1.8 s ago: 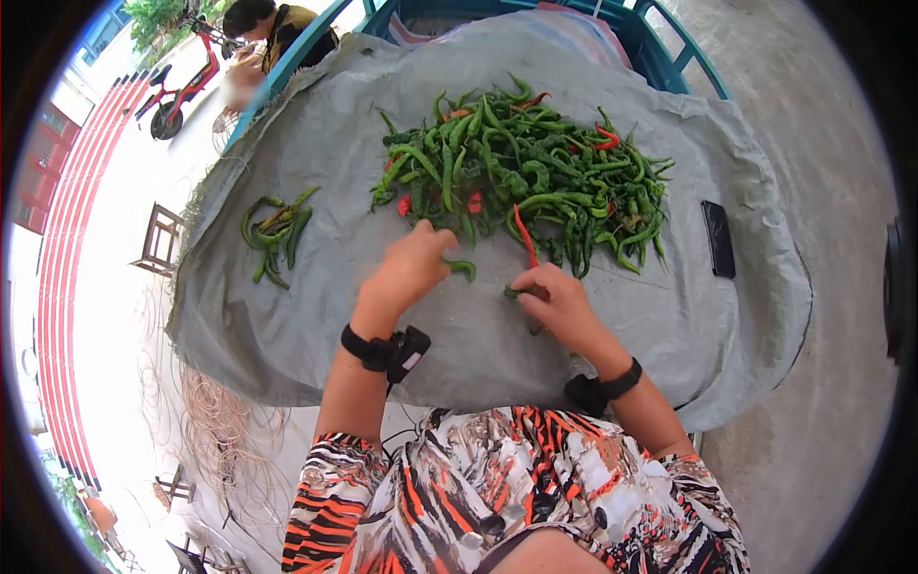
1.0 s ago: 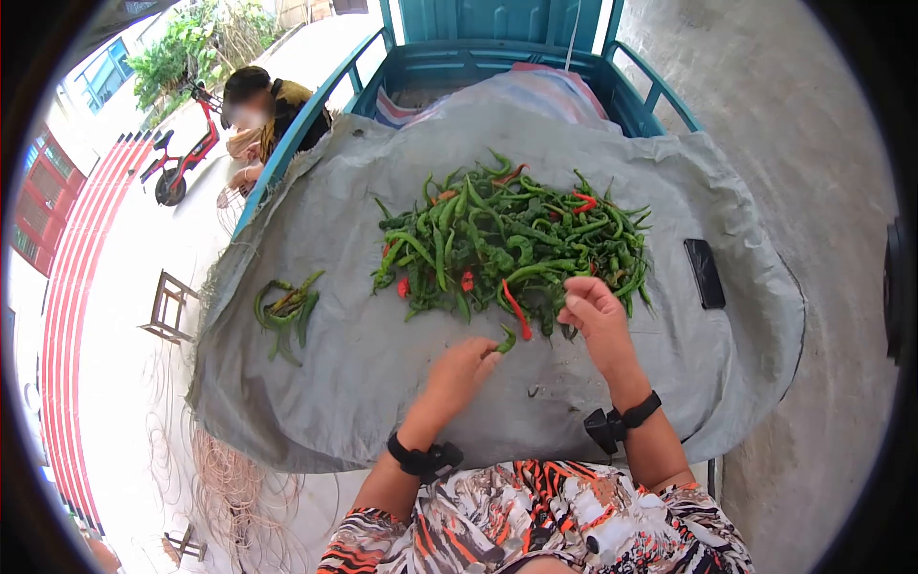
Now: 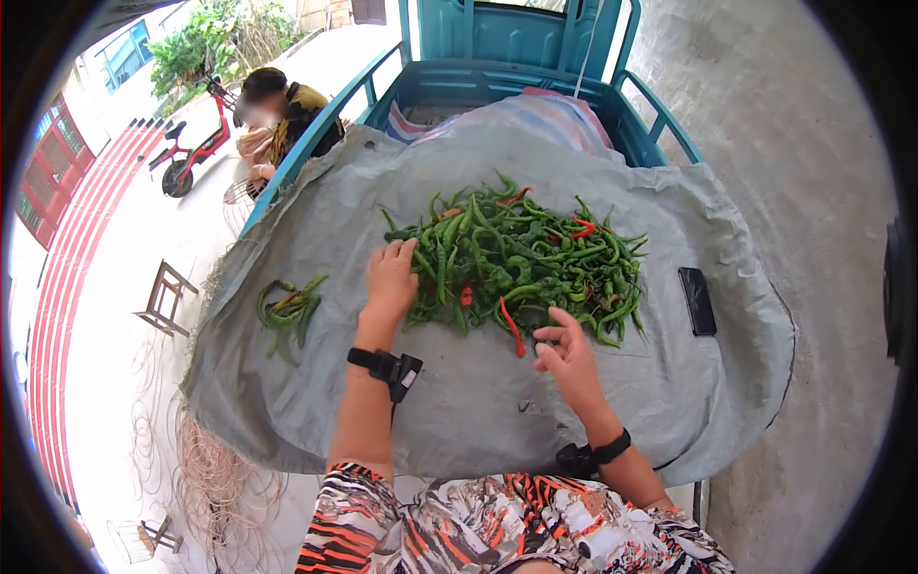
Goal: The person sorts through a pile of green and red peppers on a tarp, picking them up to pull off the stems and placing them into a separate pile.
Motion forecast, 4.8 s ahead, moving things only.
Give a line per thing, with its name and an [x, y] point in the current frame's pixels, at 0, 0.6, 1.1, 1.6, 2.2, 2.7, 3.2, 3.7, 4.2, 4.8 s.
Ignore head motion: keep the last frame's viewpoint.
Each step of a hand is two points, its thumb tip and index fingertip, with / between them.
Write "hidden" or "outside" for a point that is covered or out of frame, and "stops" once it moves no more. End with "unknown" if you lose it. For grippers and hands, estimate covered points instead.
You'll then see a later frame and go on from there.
long red pepper: [512, 327] [512, 327] [512, 327] [512, 327] [512, 327] [512, 327] [512, 327] [532, 309] [552, 285] [566, 239]
long slender green pepper: [422, 260] [462, 274] [536, 243] hidden hidden hidden hidden hidden hidden hidden
light green pepper: hidden hidden hidden [386, 247] [508, 338] [525, 223] stops
left hand: [404, 267]/[411, 243] [428, 281]/[430, 274] [421, 277]/[412, 255] [387, 263]/[378, 246] [469, 338]/[465, 322] [457, 329]/[472, 292] [429, 268]/[431, 224] [499, 329]/[518, 317] [487, 298]/[508, 285] [445, 310]/[450, 302]
right hand: [540, 347]/[552, 311] [525, 351]/[525, 325] [560, 288]/[568, 264] [546, 333]/[550, 307] [542, 319]/[526, 317] [527, 410]/[518, 398] [517, 359]/[509, 347] [549, 334]/[542, 324] [568, 309]/[558, 301] [546, 337]/[544, 320]

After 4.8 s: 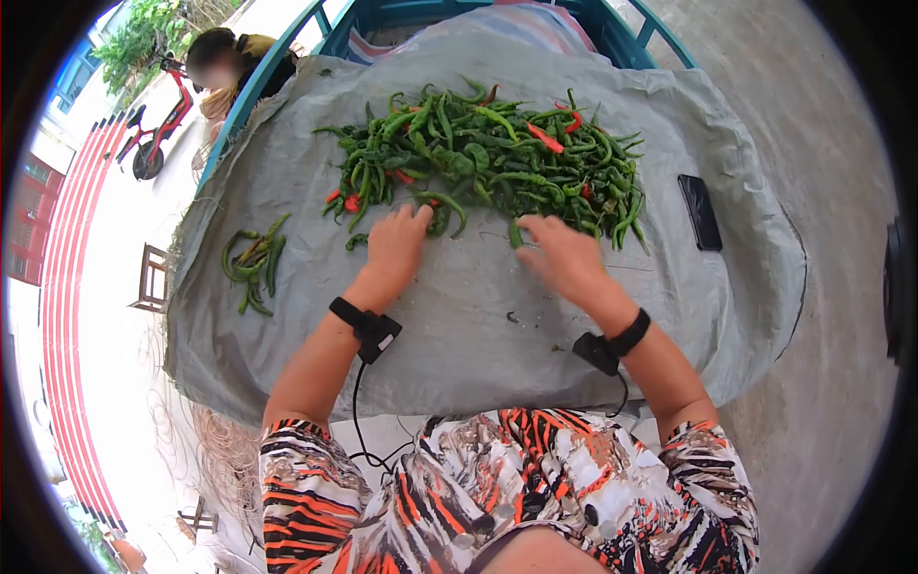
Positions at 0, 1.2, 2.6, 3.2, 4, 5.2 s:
handful of green peppers: hidden hidden hidden hidden [625, 205] [653, 126]
left hand: [417, 230]/[421, 221] [477, 277]/[476, 238] stops
right hand: [531, 251]/[527, 231] [611, 219]/[614, 201] [643, 164]/[641, 158] [600, 213]/[602, 198] [623, 213]/[639, 182] [657, 134]/[661, 104]

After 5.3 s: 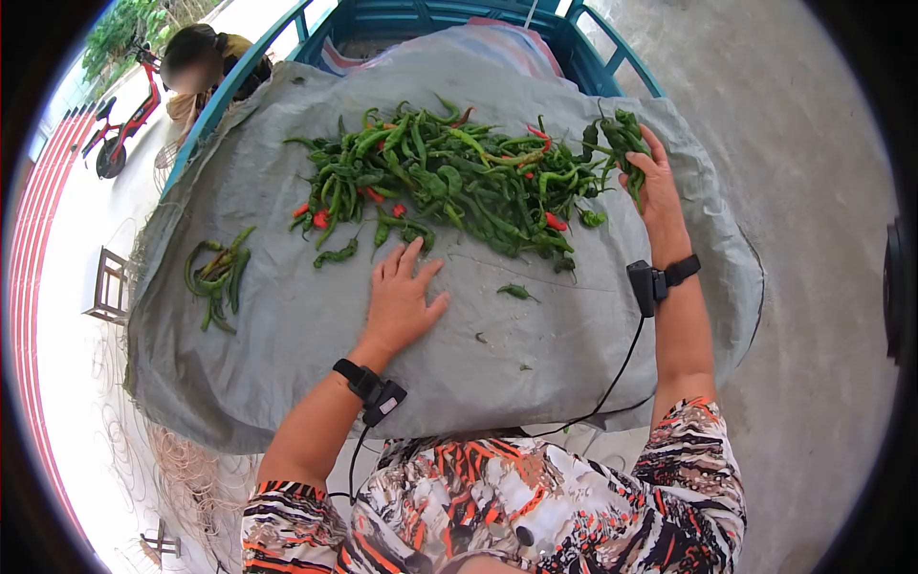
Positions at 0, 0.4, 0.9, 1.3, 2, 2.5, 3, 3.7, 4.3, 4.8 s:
yellow-brown pepper: hidden hidden hidden hidden [487, 203] [490, 231] [447, 244] [503, 292] hidden hidden
short plump red pepper: [555, 221] [555, 221] [555, 221] [555, 221] [555, 221] [555, 221] [570, 293] [566, 217] stops
left hand: [442, 298]/[438, 264] [444, 298]/[438, 264] [488, 279]/[493, 253] [503, 192]/[526, 161] [465, 232]/[461, 227] [457, 241]/[464, 243] [372, 266]/[393, 275] [456, 266]/[467, 283] [477, 275]/[480, 254] [472, 247]/[479, 233]
right hand: [627, 153]/[636, 127] [629, 157]/[637, 138] [619, 159]/[617, 142] [562, 214]/[562, 183] [584, 245]/[583, 227] [560, 263]/[560, 241] [569, 269]/[568, 255] [533, 299]/[524, 278] [554, 283]/[560, 253] [570, 279]/[577, 263]

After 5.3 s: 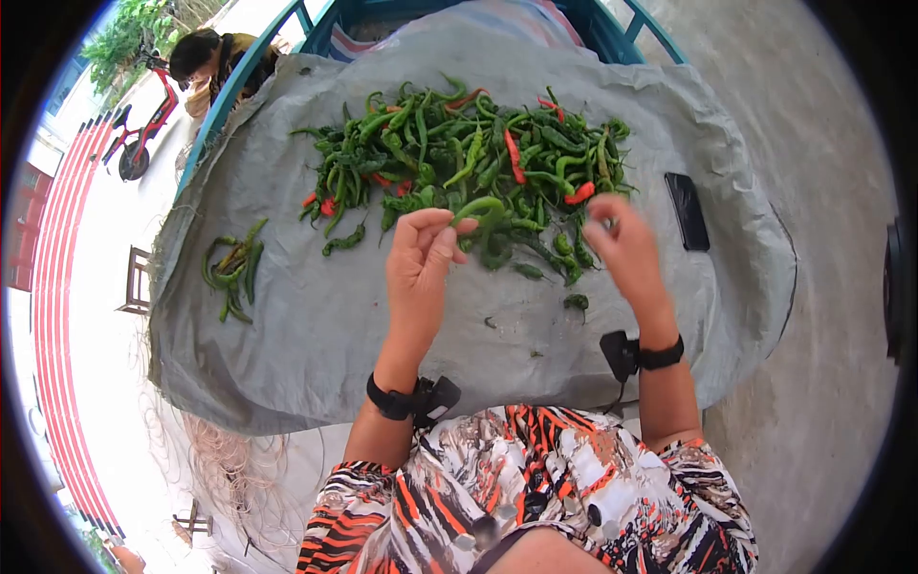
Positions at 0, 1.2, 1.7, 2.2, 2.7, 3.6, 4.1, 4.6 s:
curled green pepper: [480, 208] [487, 164] [499, 174] [499, 174] [499, 174] hidden hidden hidden
left hand: [448, 228]/[447, 213] [499, 206]/[496, 192] [524, 270]/[538, 243] [523, 297]/[528, 285] [538, 277]/[553, 257] [435, 262]/[431, 236] [452, 264]/[443, 245] [445, 261]/[439, 242]
right hand: [586, 233]/[593, 212] [573, 277]/[569, 246] [600, 217]/[599, 183] [569, 254]/[563, 235] [583, 253]/[594, 223] [534, 246]/[544, 203] [488, 285]/[495, 253] [484, 240]/[501, 204]

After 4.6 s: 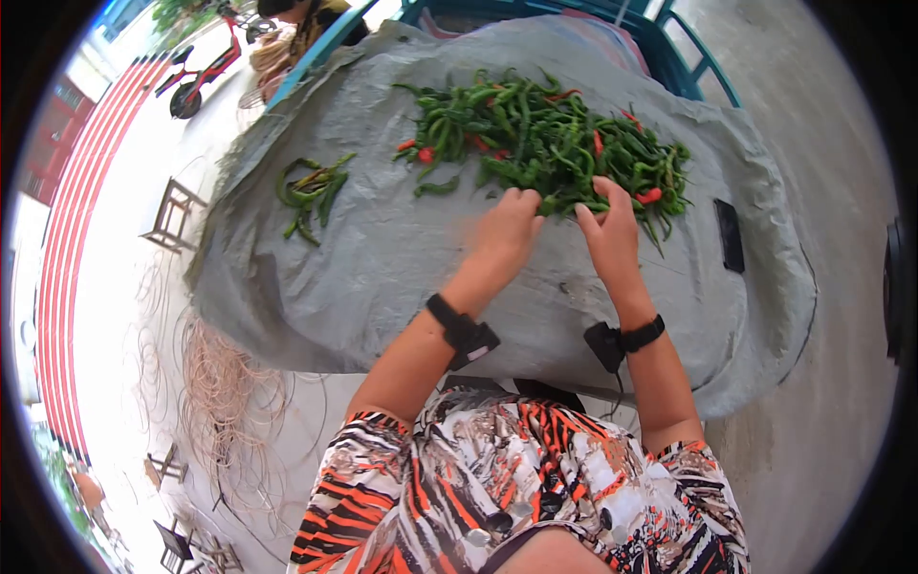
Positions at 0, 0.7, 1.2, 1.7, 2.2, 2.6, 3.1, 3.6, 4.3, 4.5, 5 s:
small bunch of blemished green peppers: [311, 192] [326, 175] [320, 188] [319, 219] [311, 204] [330, 177] [333, 183] [343, 177] [330, 193] stops
bent green pepper: hidden hidden hidden hidden hidden hidden hidden [569, 210] [592, 224] [630, 173] hidden
left hand: [537, 222]/[535, 204] [344, 195]/[310, 154] [327, 193]/[314, 174] [330, 243]/[315, 198] [316, 220]/[302, 191] [331, 193]/[327, 160] [331, 200]/[325, 173] [345, 189]/[333, 154] [530, 225]/[519, 213] [535, 222]/[519, 204] [432, 195]/[428, 178]
right hand: [580, 208]/[598, 181] [550, 225]/[557, 189] [548, 226]/[548, 197] [549, 227]/[548, 198] [547, 228]/[546, 197] [548, 227]/[547, 196] [558, 224]/[553, 201] [621, 153]/[626, 129] [609, 250]/[607, 228] [638, 197]/[634, 179] [647, 178]/[652, 152]

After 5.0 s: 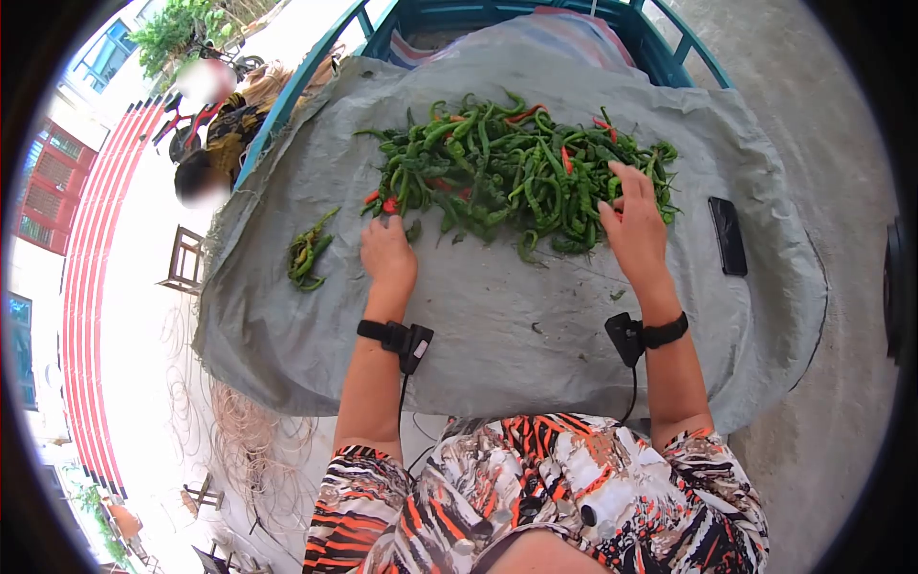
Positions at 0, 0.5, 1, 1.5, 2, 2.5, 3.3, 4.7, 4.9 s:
glossy green pepper: hidden hidden hidden [648, 248] [617, 154] stops
left hand: [402, 243]/[396, 228] [438, 202]/[413, 176] [481, 250]/[451, 204] [480, 249]/[452, 204] [474, 246]/[450, 203] [461, 243]/[447, 221] [456, 242]/[449, 222] [434, 160]/[426, 149] [444, 190]/[442, 181]
right hand: [609, 204]/[612, 172] [622, 253]/[632, 236] [666, 209]/[671, 191] [673, 260]/[672, 252] [668, 187]/[675, 165] [617, 289]/[611, 281] [618, 217]/[620, 193] [572, 290]/[566, 276] [564, 300]/[558, 289]

